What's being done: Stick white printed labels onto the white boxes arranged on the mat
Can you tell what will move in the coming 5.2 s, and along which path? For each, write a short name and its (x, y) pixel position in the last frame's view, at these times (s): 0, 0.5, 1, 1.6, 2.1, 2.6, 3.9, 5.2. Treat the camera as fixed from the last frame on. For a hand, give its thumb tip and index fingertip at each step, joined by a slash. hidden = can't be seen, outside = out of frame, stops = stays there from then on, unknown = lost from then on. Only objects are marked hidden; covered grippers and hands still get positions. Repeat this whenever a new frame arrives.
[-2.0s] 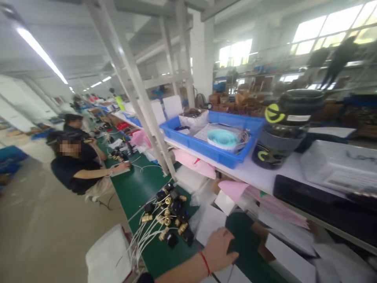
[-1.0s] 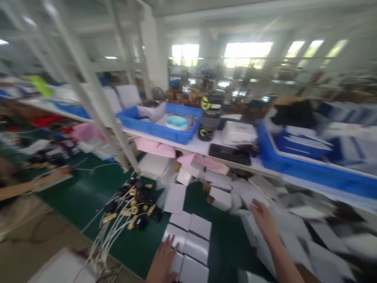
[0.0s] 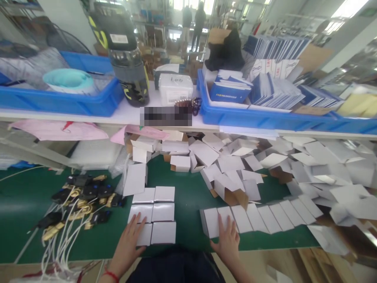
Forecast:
small white box: (211, 222) (207, 220) (191, 210) (183, 209) stops
small white box: (226, 219) (222, 216) (194, 195) (182, 192) stops
small white box: (242, 219) (242, 219) (242, 219) (242, 219) (242, 219) (239, 213) (205, 212) (206, 211)
small white box: (256, 218) (256, 218) (256, 218) (256, 218) (256, 218) (254, 213) (205, 196) (207, 194)
right hand: (216, 238)/(222, 216) (208, 231)/(216, 210) (200, 225)/(187, 199) (204, 214)/(208, 197) (235, 217)/(253, 207) (237, 224)/(251, 207) (213, 227)/(200, 198) (216, 194)/(217, 187)

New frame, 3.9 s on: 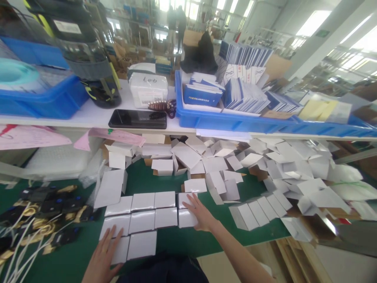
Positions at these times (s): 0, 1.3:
left hand: (117, 258)/(121, 232) (170, 193)/(170, 189)
right hand: (196, 233)/(183, 204) (199, 198)/(200, 190)

